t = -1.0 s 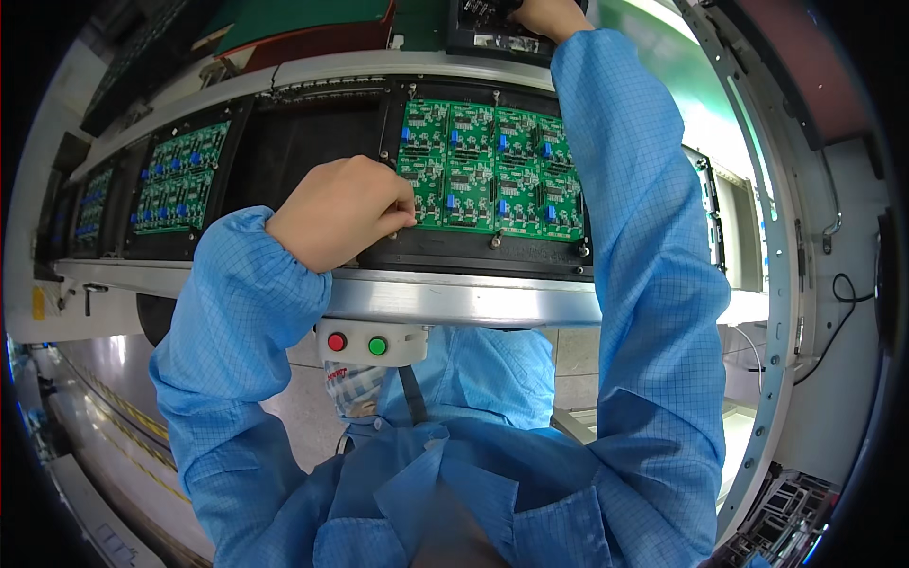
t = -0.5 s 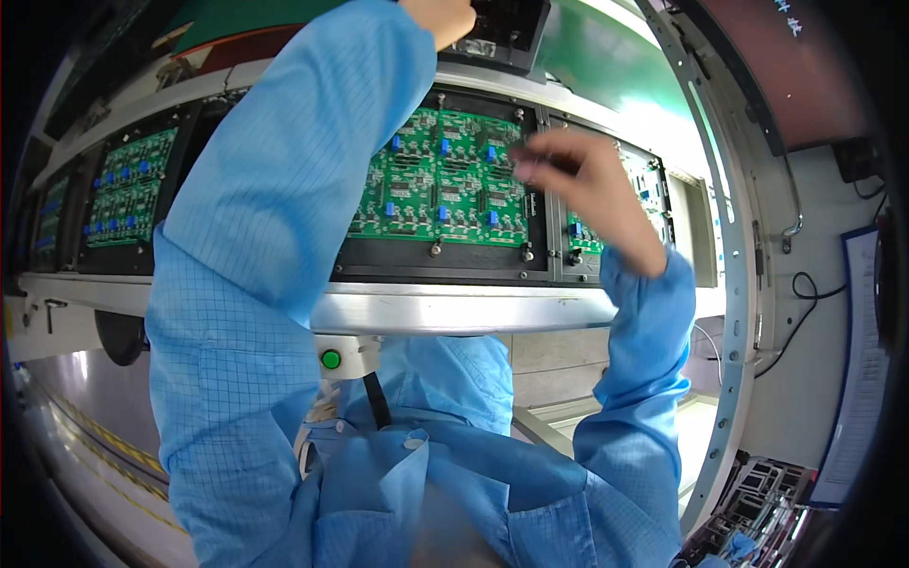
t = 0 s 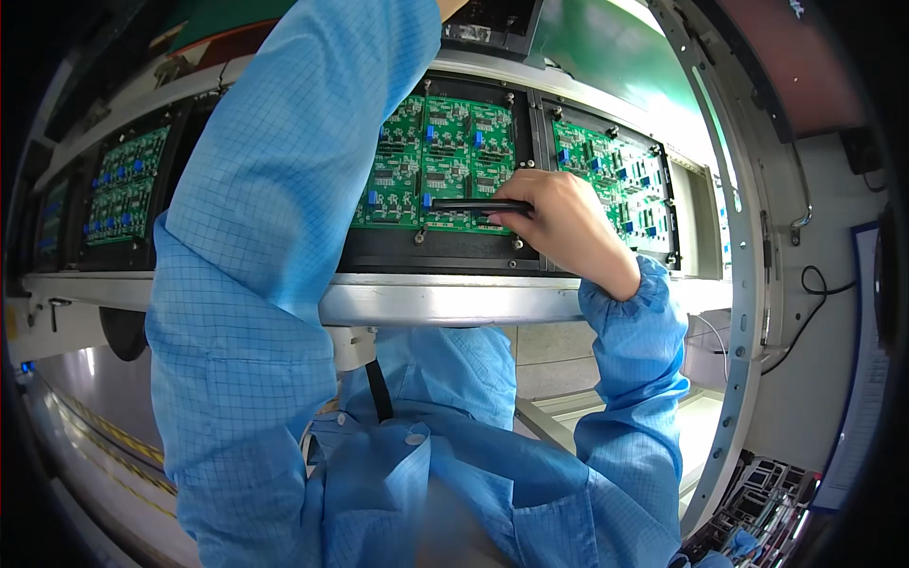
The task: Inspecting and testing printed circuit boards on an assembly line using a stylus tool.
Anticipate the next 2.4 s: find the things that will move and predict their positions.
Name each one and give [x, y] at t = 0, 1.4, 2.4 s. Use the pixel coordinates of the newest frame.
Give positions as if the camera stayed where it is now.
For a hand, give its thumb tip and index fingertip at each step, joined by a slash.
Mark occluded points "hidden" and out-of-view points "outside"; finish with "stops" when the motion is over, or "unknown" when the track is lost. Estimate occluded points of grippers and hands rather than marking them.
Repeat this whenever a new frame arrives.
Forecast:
black stylus tool: [481, 207] [498, 241] [600, 95]
left hand: [425, 11]/[418, 8] [455, 99]/[460, 74] [504, 254]/[509, 243]
right hand: [499, 221]/[503, 203] [526, 248]/[524, 229] [605, 109]/[605, 99]

